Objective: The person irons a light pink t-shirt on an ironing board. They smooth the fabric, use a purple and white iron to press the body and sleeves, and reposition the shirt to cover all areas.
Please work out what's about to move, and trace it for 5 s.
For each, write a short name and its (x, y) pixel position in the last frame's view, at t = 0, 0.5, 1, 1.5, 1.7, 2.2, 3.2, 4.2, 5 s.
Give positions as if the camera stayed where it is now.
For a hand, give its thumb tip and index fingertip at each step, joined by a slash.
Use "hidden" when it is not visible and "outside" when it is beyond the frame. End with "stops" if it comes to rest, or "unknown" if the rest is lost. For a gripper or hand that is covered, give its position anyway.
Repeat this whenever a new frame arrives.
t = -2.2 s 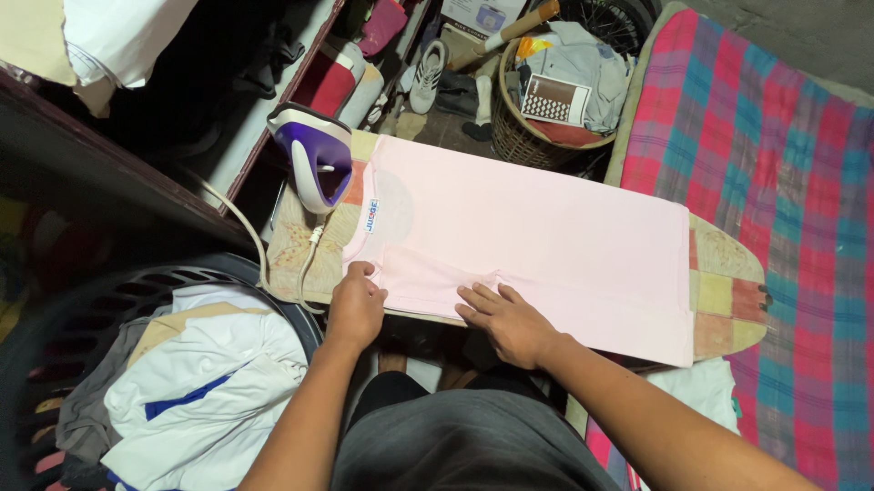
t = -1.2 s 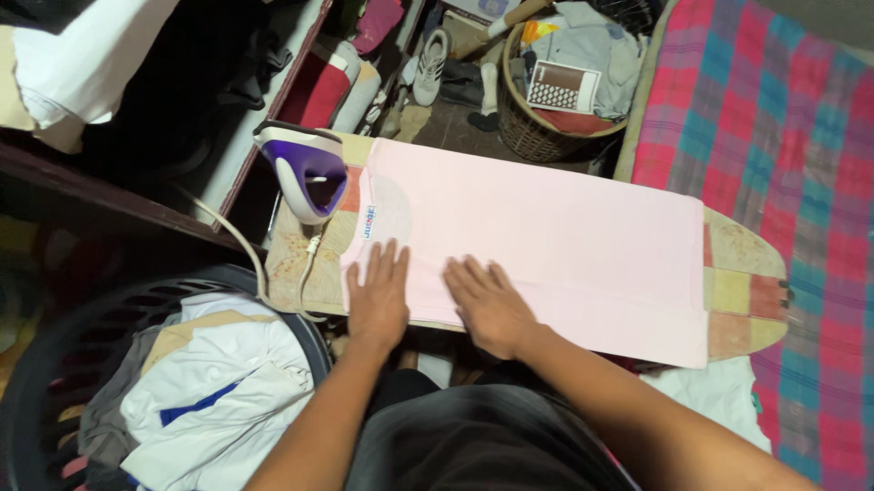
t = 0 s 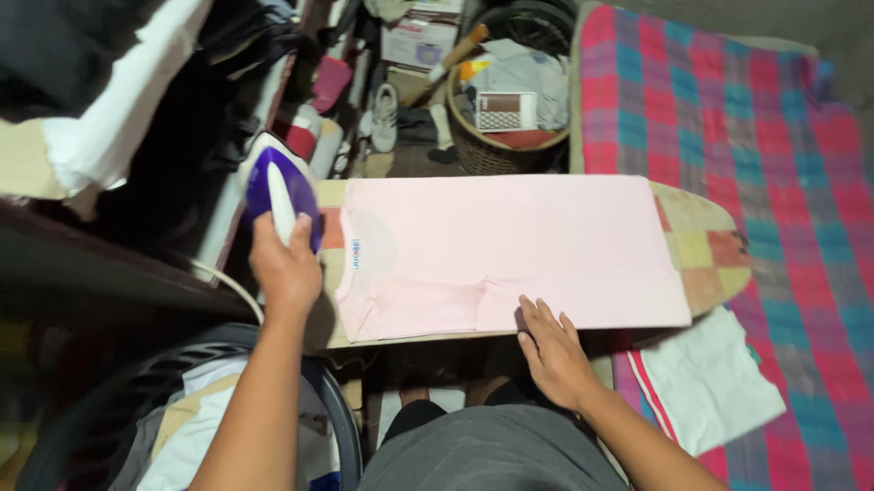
purple and white iron: (281, 195) (326, 267) (503, 338) (481, 352) (457, 349) (399, 321) (395, 337) (401, 385) (406, 326)
left hand: (306, 219)/(288, 213) (325, 248)/(324, 260) (466, 312)/(478, 325) (431, 327)/(441, 327) (361, 329)/(355, 304) (362, 337)/(344, 281) (367, 340)/(343, 284) (359, 339)/(361, 297) (317, 195)/(297, 179)
right hand: (522, 337)/(525, 298) (482, 356)/(475, 317) (501, 387)/(493, 329) (481, 352)/(472, 318) (461, 345)/(453, 316) (400, 315)/(403, 297) (400, 326)/(407, 306) (407, 383)/(414, 360) (408, 313)/(414, 292)

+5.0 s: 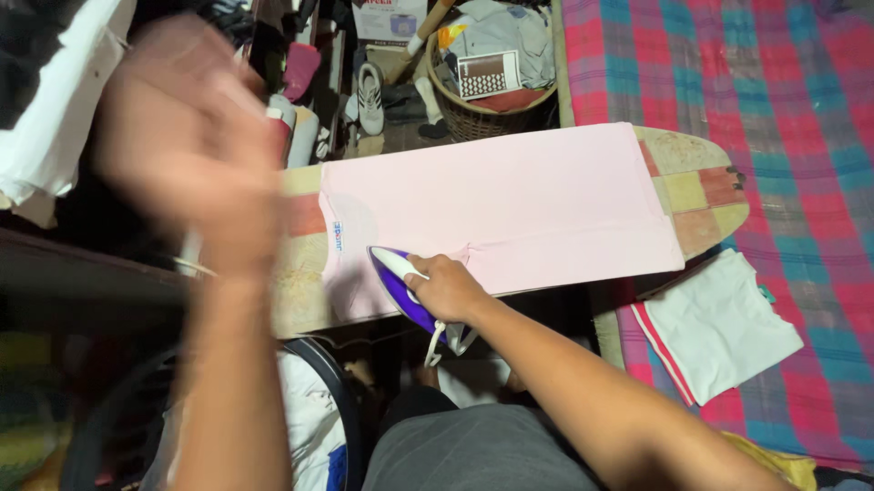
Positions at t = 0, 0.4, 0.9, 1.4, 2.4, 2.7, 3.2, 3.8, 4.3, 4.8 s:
purple and white iron: (408, 286) (405, 283) (400, 283) (410, 287) (404, 277) (425, 273) (461, 275) (513, 286) (423, 285) (492, 269)
left hand: (297, 170)/(276, 159) (271, 173)/(256, 162) (250, 179)/(249, 168) (374, 283)/(371, 254) (377, 299)/(362, 261) (384, 301)/(364, 264) (378, 302)/(366, 264) (381, 300)/(370, 265) (388, 307)/(363, 269) (398, 304)/(378, 264)
right hand: (410, 276)/(415, 256) (407, 272)/(410, 256) (401, 274)/(405, 257) (408, 276)/(407, 260) (408, 273)/(408, 253) (430, 266)/(431, 248) (462, 274)/(462, 254) (519, 281)/(515, 259) (426, 280)/(425, 258) (496, 267)/(495, 245)

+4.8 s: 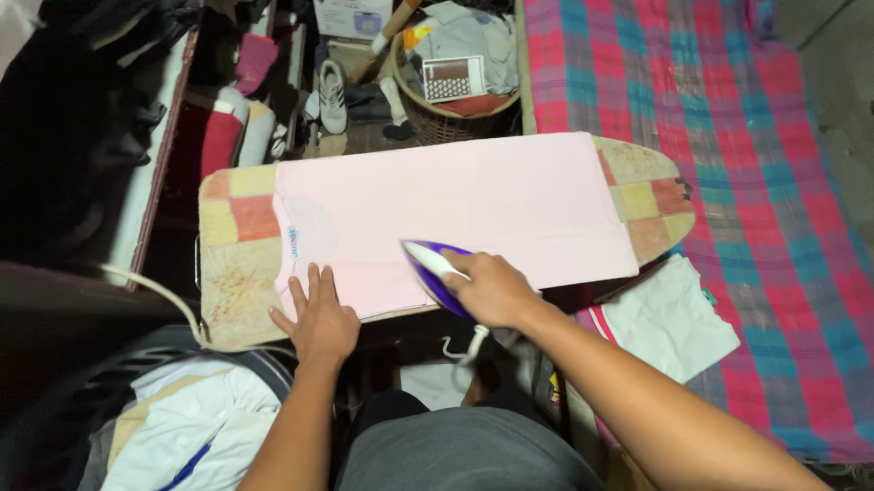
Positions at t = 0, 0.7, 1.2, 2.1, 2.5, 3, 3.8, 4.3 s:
purple and white iron: (444, 277) (420, 282) (403, 289) (388, 296) (376, 295) (394, 288) (378, 299) (407, 292)
left hand: (343, 309)/(324, 266) (340, 308)/(311, 263) (330, 308)/(321, 271) (332, 320)/(319, 277) (325, 321)/(309, 276) (323, 327)/(314, 315) (322, 325)/(320, 320) (329, 320)/(319, 316)
right hand: (448, 275)/(448, 252) (425, 277)/(423, 255) (408, 289)/(407, 263) (394, 288)/(392, 274) (379, 288)/(374, 275) (397, 282)/(390, 269) (377, 292)/(375, 276) (412, 284)/(410, 268)

